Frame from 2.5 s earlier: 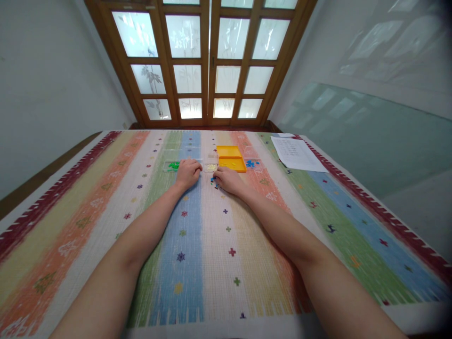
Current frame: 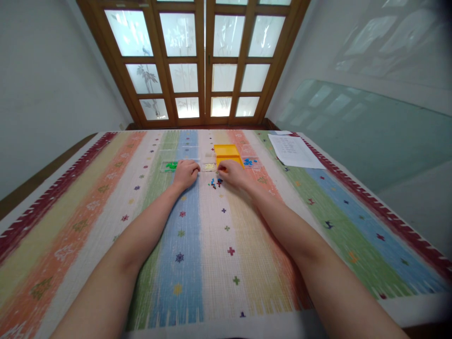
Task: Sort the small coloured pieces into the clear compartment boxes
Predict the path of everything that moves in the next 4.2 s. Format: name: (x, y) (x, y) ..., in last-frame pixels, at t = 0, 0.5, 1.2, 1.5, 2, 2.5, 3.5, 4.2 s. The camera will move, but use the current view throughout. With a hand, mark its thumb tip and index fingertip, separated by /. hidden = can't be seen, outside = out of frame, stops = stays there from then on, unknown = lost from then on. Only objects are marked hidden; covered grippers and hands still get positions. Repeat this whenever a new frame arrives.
small blue piece: (218, 170) (252, 155) hidden hidden hidden hidden hidden hidden
left hand: (196, 170)/(199, 173) (197, 170)/(199, 173) (197, 171)/(200, 174) (206, 177)/(210, 178) (213, 189)/(217, 189) (213, 188)/(218, 190) (197, 165)/(198, 165) (199, 169)/(201, 168)
right hand: (221, 171)/(220, 173) (253, 154)/(251, 154) (230, 171)/(229, 173) (226, 181)/(223, 182) (225, 177)/(223, 179) stops

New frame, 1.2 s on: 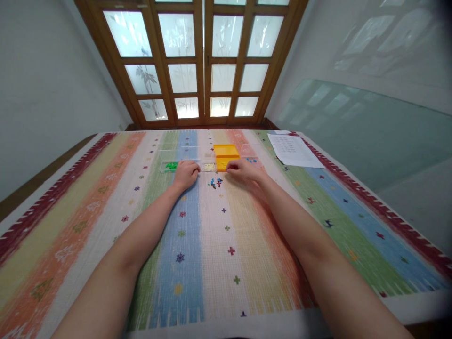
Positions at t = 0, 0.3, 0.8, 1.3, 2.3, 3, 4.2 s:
left hand: (196, 171)/(200, 174) (206, 177)/(210, 178) (213, 188)/(217, 189) (212, 188)/(217, 190) (196, 166)/(197, 165) (198, 169)/(201, 169) (176, 158)/(177, 159)
right hand: (230, 171)/(228, 173) (225, 181)/(223, 181) (224, 177)/(222, 179) stops

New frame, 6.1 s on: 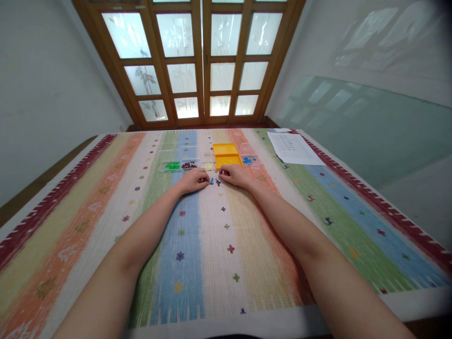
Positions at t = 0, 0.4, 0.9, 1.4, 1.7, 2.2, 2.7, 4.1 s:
small green piece: (208, 183) (208, 182) (208, 180) (173, 158) (170, 158) hidden hidden hidden
small blue piece: (220, 174) (248, 156) hidden hidden hidden hidden hidden hidden
left hand: (208, 183)/(209, 184) (209, 182)/(209, 184) (209, 180)/(209, 182) (173, 157)/(174, 158) (170, 158)/(170, 159) (177, 160)/(177, 160) (200, 168)/(202, 168) (217, 183)/(220, 183)
right hand: (221, 176)/(221, 176) (248, 156)/(248, 157) (253, 155)/(251, 157) (250, 156)/(248, 158) (247, 156)/(245, 159) (221, 176)/(217, 176) (220, 180)/(216, 182) (246, 157)/(245, 157)

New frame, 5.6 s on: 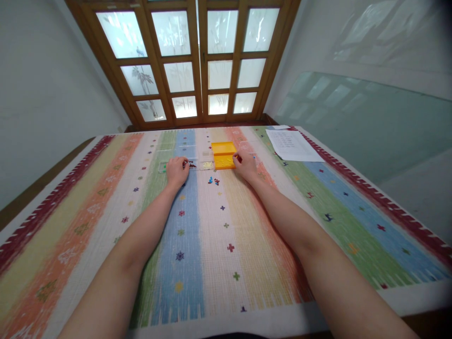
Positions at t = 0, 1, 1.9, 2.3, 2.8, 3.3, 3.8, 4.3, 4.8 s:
small blue piece: hidden hidden (211, 178) (212, 178) (247, 151) hidden hidden hidden hidden
small dark red piece: hidden hidden hidden hidden hidden hidden (217, 180) (212, 176) (188, 162)
left hand: (188, 164)/(189, 164) (208, 182)/(208, 183) (188, 163)/(188, 165) (193, 165)/(194, 166) (195, 166)/(196, 168) (206, 174)/(208, 174) (218, 185)/(220, 185) (213, 178)/(215, 179) (189, 161)/(189, 160)
right hand: (235, 158)/(234, 159) (217, 172)/(215, 172) (214, 178)/(212, 179) (213, 176)/(213, 178) (249, 153)/(246, 154) (244, 155)/(241, 155) (239, 158)/(236, 157) (228, 163)/(226, 163) (227, 165)/(223, 165)

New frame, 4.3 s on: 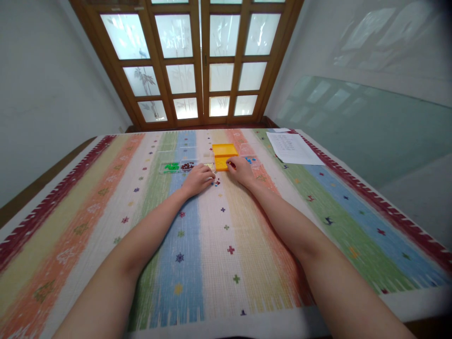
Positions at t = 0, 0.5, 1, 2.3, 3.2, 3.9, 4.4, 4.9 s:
small dark red piece: (213, 178) (189, 163) hidden hidden hidden hidden hidden hidden
small blue piece: hidden (211, 180) (211, 179) (250, 155) hidden hidden hidden hidden
left hand: (214, 180)/(215, 180) (190, 162)/(190, 162) (192, 164)/(194, 165) (215, 182)/(221, 181) (218, 185)/(222, 185) (218, 185)/(223, 185) (197, 168)/(202, 166) (190, 167)/(196, 162)
right hand: (229, 165)/(226, 165) (228, 167)/(224, 167) (213, 180)/(211, 180) (253, 155)/(251, 154) (243, 158)/(241, 157) (240, 159)/(238, 158) stops

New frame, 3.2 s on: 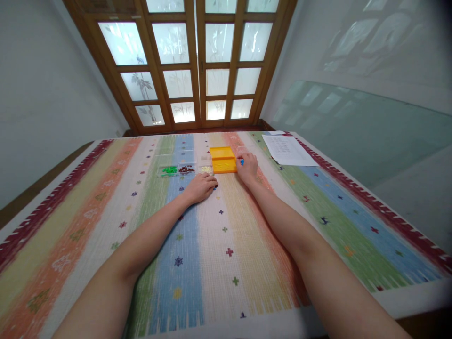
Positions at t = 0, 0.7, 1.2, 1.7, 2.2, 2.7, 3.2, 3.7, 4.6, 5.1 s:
small dark red piece: hidden hidden (215, 186) (215, 186) (215, 186) (215, 184) (213, 184) (199, 171) hidden hidden
left hand: (215, 187)/(219, 187) (215, 188)/(220, 187) (195, 171)/(200, 169) (188, 170)/(193, 165) (208, 182)/(212, 181) (215, 187)/(218, 188) (212, 186)/(215, 187) (199, 176)/(201, 176) (203, 180)/(206, 181) (203, 181)/(206, 181)
right hand: (240, 160)/(237, 160) (237, 161)/(235, 161) (237, 162)/(234, 161) (235, 162)/(232, 161) (233, 162)/(230, 161) (234, 163)/(231, 163) (233, 163)/(230, 164) (232, 164)/(228, 164) (227, 168)/(224, 169) (216, 189)/(216, 189)

